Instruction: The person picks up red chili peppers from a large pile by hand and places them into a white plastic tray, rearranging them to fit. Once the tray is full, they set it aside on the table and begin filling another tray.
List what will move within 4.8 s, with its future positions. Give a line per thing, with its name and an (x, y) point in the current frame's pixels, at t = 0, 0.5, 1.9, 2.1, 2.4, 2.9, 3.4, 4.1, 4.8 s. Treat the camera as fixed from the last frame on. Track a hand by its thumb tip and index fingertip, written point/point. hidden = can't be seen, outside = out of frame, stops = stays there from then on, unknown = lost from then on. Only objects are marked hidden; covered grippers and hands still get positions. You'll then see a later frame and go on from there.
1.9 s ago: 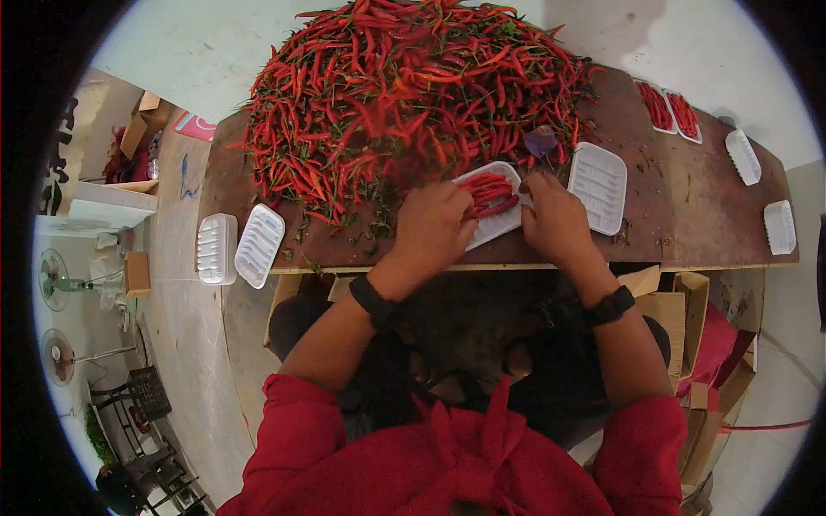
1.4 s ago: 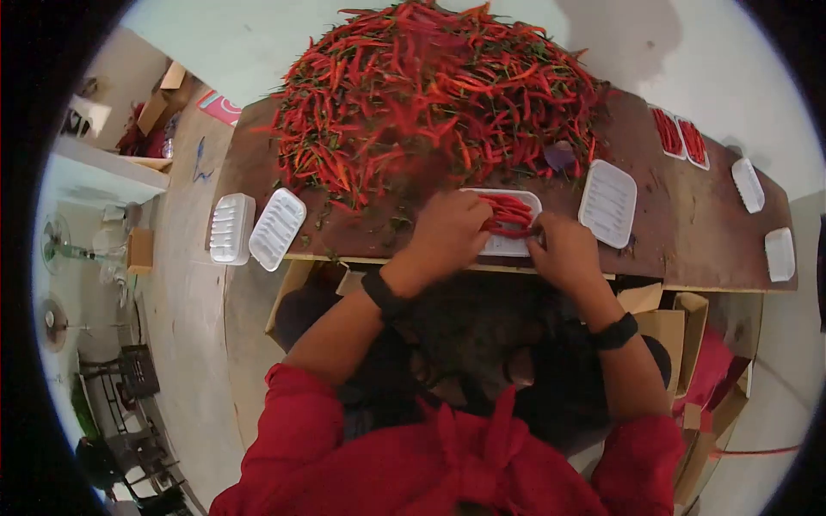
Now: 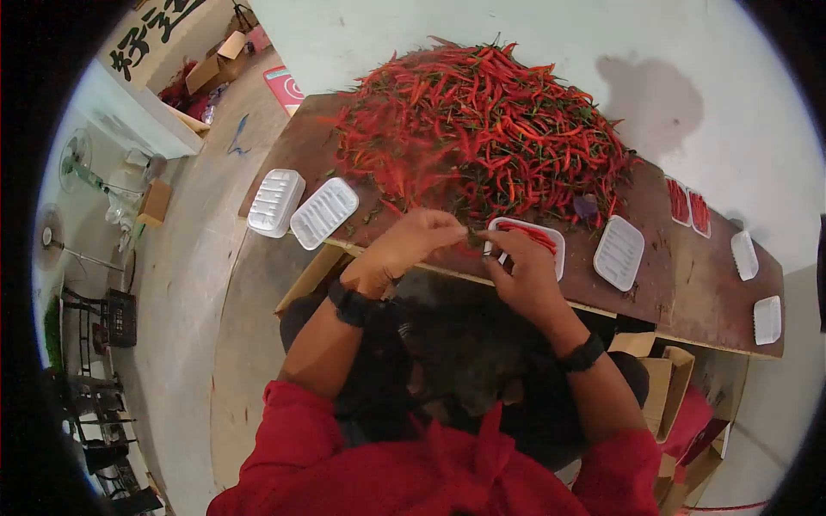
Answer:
red chili pepper: (465, 232) (513, 267) (526, 254) stops
left hand: (462, 228)/(458, 240) (509, 258)/(510, 264) (502, 253)/(503, 244) (501, 247)/(502, 237) (506, 242)/(506, 232) (510, 242)/(515, 232) (513, 240)/(519, 234) (509, 238)/(515, 231) (508, 237)/(511, 235)
right hand: (490, 261)/(487, 242) (519, 278)/(521, 268) (545, 271)/(550, 257) (540, 267)/(545, 255) stops

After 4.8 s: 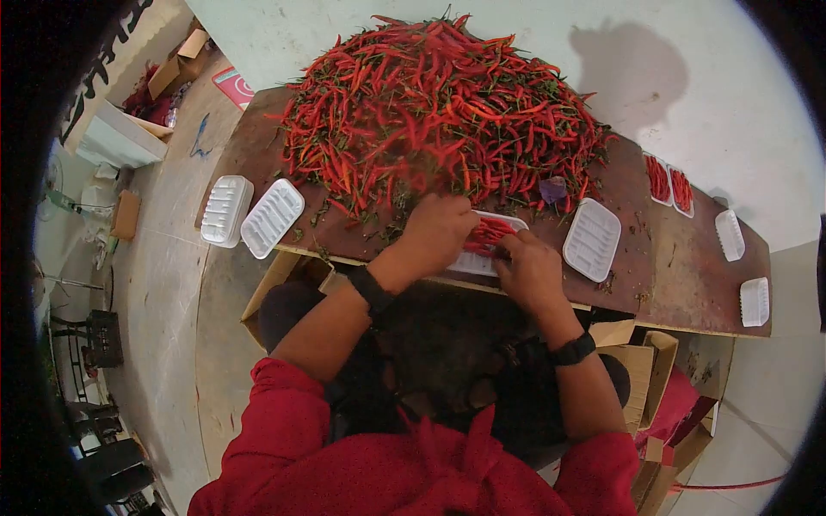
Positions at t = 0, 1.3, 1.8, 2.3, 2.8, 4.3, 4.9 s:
red chili pepper: hidden hidden hidden hidden (398, 198) (470, 288) (480, 278)
left hand: (463, 231)/(466, 229) (413, 193)/(411, 180) (395, 197)/(393, 188) (405, 212)/(399, 198) (404, 203)/(402, 205) (457, 290)/(458, 282) (468, 284)/(473, 275)
right hand: (498, 263)/(504, 248) (501, 262)/(507, 253) (499, 273)/(505, 263) (498, 280)/(506, 270) (493, 273)/(498, 258) (481, 304)/(487, 292) (491, 289)/(492, 278)

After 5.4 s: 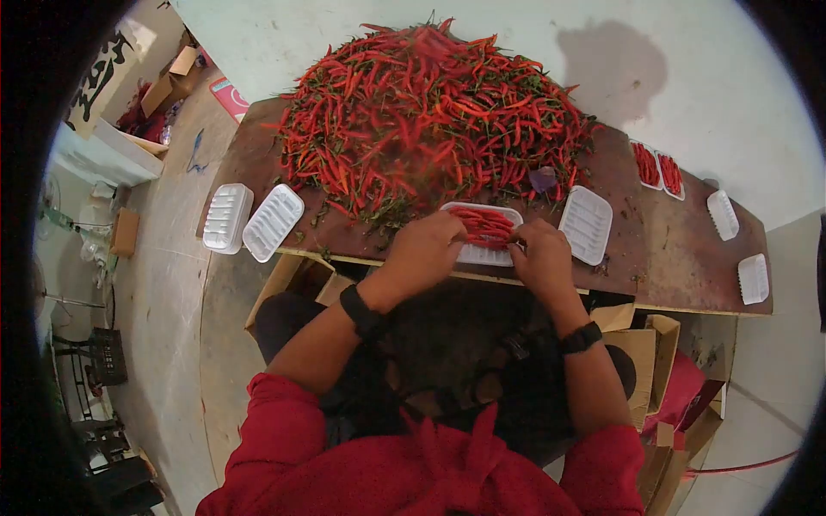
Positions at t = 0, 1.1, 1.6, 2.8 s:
left hand: (457, 245)/(460, 235) (428, 200)/(437, 189) (430, 209)/(441, 199) (469, 275)/(472, 263)
right hand: (515, 246)/(515, 237) (507, 245)/(514, 237) (502, 250)/(507, 243) (479, 284)/(479, 275)

